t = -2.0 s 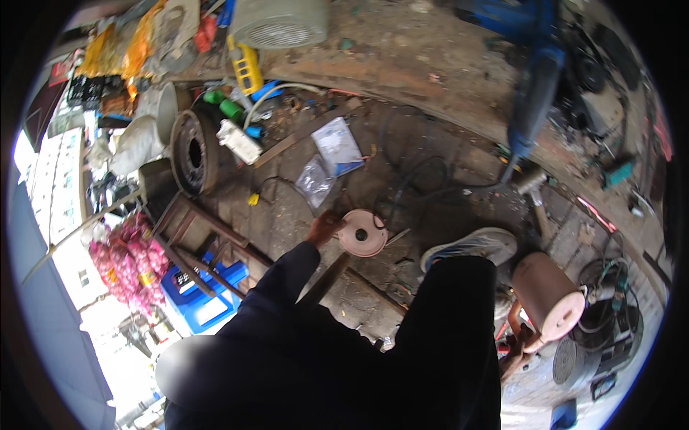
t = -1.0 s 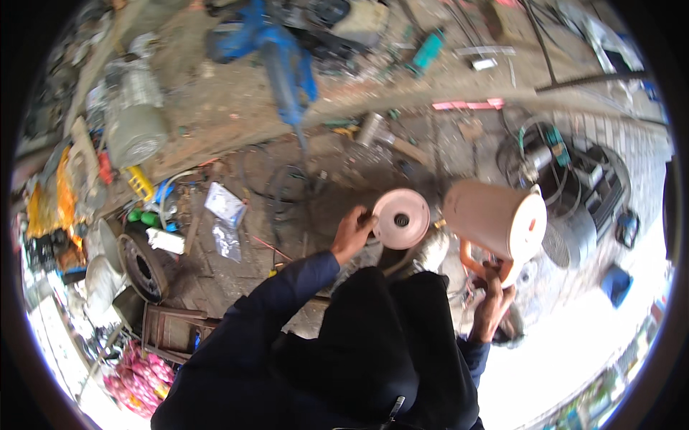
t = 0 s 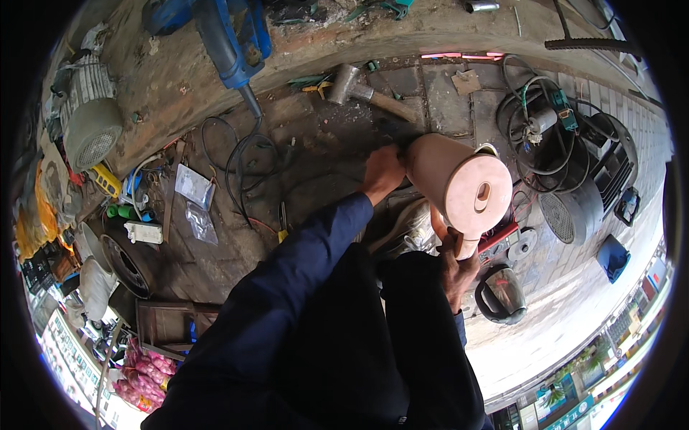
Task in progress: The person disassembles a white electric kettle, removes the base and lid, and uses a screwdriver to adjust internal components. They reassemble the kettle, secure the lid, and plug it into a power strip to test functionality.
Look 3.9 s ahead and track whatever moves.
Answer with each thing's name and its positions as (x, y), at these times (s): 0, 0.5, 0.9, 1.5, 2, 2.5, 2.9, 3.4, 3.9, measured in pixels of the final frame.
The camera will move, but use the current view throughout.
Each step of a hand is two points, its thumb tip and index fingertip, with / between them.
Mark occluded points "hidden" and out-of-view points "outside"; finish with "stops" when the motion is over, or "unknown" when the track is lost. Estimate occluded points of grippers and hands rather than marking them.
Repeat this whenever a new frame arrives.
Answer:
yellow plug on grey cord: (283, 235) (283, 235) (279, 239) (272, 243) (256, 242) (232, 240) (220, 232) (210, 225) (219, 230)
yellow power strip: (104, 180) (104, 180) (104, 180) (104, 180) (104, 180) (104, 180) (122, 179) (100, 193) (79, 184)
left hand: (403, 157)/(398, 157) (374, 178)/(374, 171) (297, 230)/(288, 224) (282, 243)/(278, 239) (246, 226)/(240, 219) (138, 186)/(130, 189) (116, 169)/(116, 168) (94, 183)/(99, 182) (79, 174)/(82, 169)
right hand: (447, 240)/(452, 233) (432, 242)/(438, 231) (450, 264)/(464, 244) (568, 279)/(569, 251) (253, 211)/(252, 205) (248, 240)/(248, 224) (240, 241)/(241, 221) (229, 238)/(236, 220) (243, 239)/(246, 220)

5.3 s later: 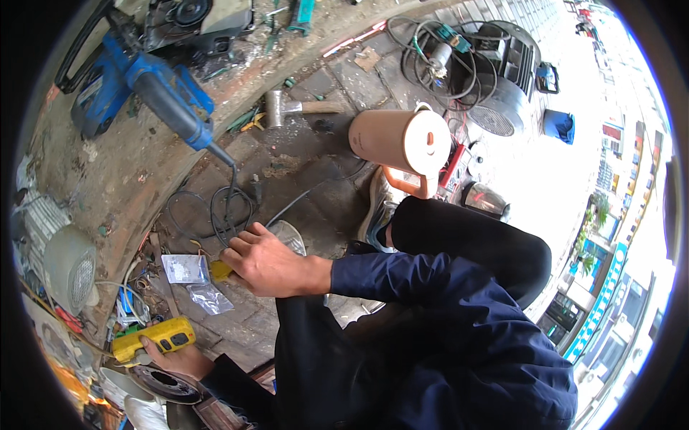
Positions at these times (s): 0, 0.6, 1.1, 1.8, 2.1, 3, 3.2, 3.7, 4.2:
yellow plug on grey cord: (221, 270) (211, 251) (197, 244) (189, 234) (189, 231) (179, 230) stops
yellow power strip: (154, 340) (148, 277) (144, 258) (150, 240) (150, 237) stops
left hand: (147, 340)/(144, 326) (149, 268)/(139, 260) (138, 270)/(123, 252) (147, 246)/(126, 234) (146, 244)/(125, 234) (142, 240)/(125, 230) (146, 236)/(127, 227) stops
right hand: (236, 278)/(235, 261) (231, 262)/(226, 242) (212, 251)/(201, 232) (202, 242)/(191, 222) (202, 238)/(195, 220) (194, 236)/(192, 218) (193, 236)/(188, 217) stops

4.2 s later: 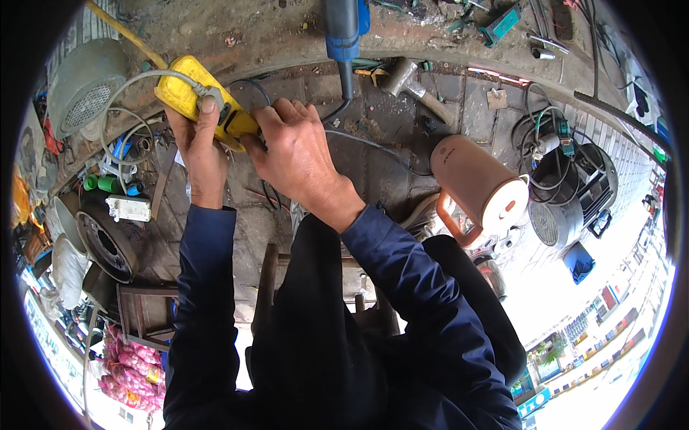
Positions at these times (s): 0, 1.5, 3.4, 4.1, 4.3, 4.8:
pink electric kettle: (479, 184) (479, 184) (479, 184) (479, 184) (466, 175) (514, 258)
yellow plug on grey cord: (241, 124) (271, 191) (266, 195) (341, 224) (369, 235) (430, 257)
yellow power strip: (202, 103) (80, 214) (124, 156) stops
left hand: (201, 102)/(181, 80) (78, 210)/(81, 171) (94, 184)/(88, 180) (363, 141)/(373, 125) (353, 147)/(355, 138) (465, 233)/(467, 230)
right hand: (249, 141)/(260, 122) (280, 201)/(279, 186) (272, 199)/(269, 182) (456, 223)/(467, 224) (435, 222)/(443, 212) (487, 303)/(483, 290)

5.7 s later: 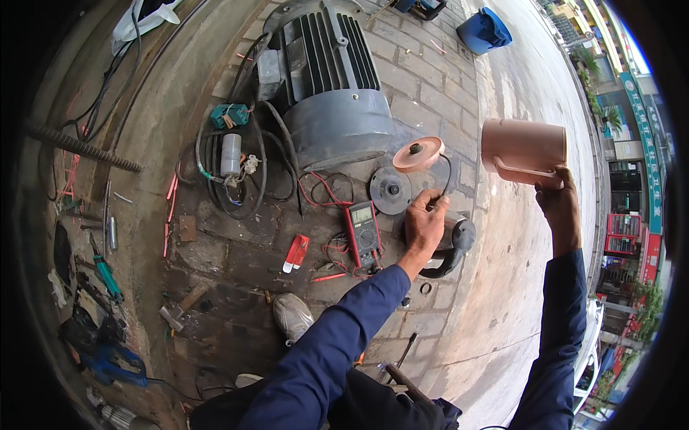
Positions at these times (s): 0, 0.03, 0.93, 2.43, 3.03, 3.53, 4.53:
pink electric kettle: (523, 152) (522, 150) (436, 140) (438, 154) stops
round pink kettle base: (418, 154) (415, 151) (384, 159) (390, 149) stops
small kettle switch with wires: hidden hidden hidden (382, 273) (408, 290) stops
left hand: (447, 199)/(447, 198) (444, 197)/(444, 195) (406, 251)/(396, 249) (254, 370)/(256, 364) (267, 392)/(264, 385) (252, 344)/(249, 339) (215, 310)/(210, 301)
right hand: (559, 165)/(549, 169) (557, 164)/(548, 167) (454, 149)/(448, 157) (374, 279)/(388, 266) (404, 300)/(419, 287) (365, 299)/(366, 294) (287, 320)/(288, 309)

